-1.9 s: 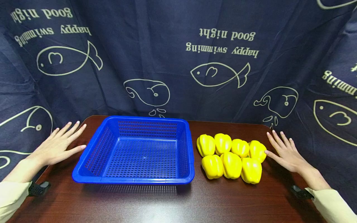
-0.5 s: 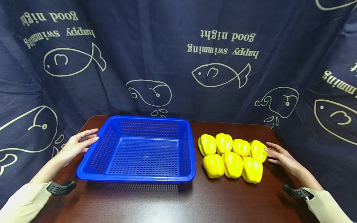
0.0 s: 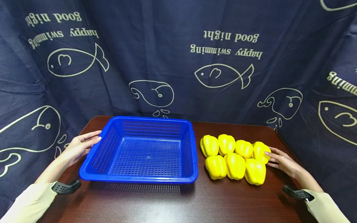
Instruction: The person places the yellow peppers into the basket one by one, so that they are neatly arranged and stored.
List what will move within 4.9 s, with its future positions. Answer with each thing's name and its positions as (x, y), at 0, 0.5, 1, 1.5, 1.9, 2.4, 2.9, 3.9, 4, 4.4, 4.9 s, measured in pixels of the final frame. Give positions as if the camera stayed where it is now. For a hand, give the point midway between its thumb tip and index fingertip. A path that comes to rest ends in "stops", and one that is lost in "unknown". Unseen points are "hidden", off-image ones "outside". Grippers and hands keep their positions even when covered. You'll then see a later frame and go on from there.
yellow bell pepper: (262, 152) (262, 152) (262, 152) (263, 152) (266, 152) (266, 148) (261, 145) (229, 143) (225, 143) (210, 143) (199, 140)
right hand: (269, 151) (268, 153) (267, 153) (268, 152) (270, 151) (272, 146) (267, 143) (234, 140) (230, 140) (215, 140) (204, 137)

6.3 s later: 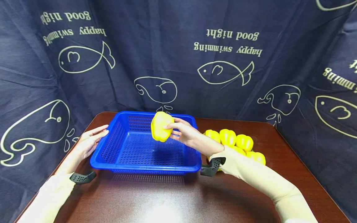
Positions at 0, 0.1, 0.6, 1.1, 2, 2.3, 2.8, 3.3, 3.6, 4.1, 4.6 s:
yellow bell pepper: (162, 126) (159, 126) (145, 127) (137, 126) (131, 130) (131, 132) (130, 133) stops
right hand: (166, 123) (162, 123) (148, 124) (140, 122) (134, 126) (133, 129) (132, 131) (132, 132) (132, 132) stops

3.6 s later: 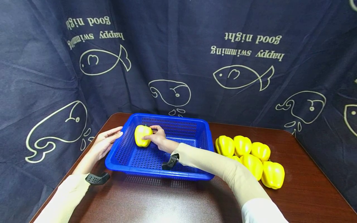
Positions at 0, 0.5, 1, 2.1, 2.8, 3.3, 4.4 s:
right hand: (146, 134) (146, 133) (147, 132) (155, 128) (169, 121) (178, 119) (201, 120)

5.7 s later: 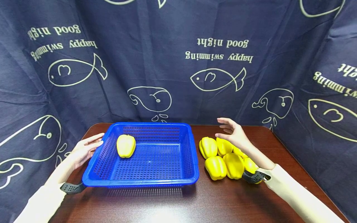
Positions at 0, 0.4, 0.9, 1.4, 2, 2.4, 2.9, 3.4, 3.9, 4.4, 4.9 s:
yellow bell pepper: (252, 168) (252, 168) (252, 168) (252, 168) (252, 168) (252, 168) (252, 168) (252, 168) (256, 171) (258, 169) (260, 165)
right hand: (218, 128) (229, 134) (244, 142) (252, 153) (258, 161) (259, 165) (258, 165) (258, 165) (258, 165) (261, 164) (264, 160)

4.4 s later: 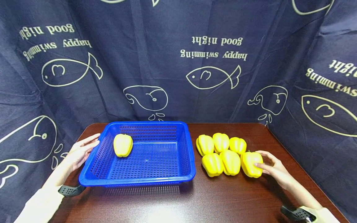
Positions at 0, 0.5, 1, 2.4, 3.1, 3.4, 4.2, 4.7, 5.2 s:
yellow bell pepper: (252, 165) (253, 161) (250, 154) (213, 142) (190, 139) (181, 137) (161, 135) (151, 135) (144, 136)
right hand: (256, 160) (259, 156) (255, 149) (216, 135) (193, 133) (184, 130) (163, 128) (152, 128) (146, 130)

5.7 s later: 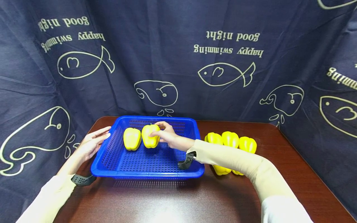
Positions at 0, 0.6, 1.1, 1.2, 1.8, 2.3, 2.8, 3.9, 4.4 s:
right hand: (151, 130) (149, 132) (150, 134) (150, 135) (150, 135) (150, 135) (152, 133) (169, 123) (179, 121)

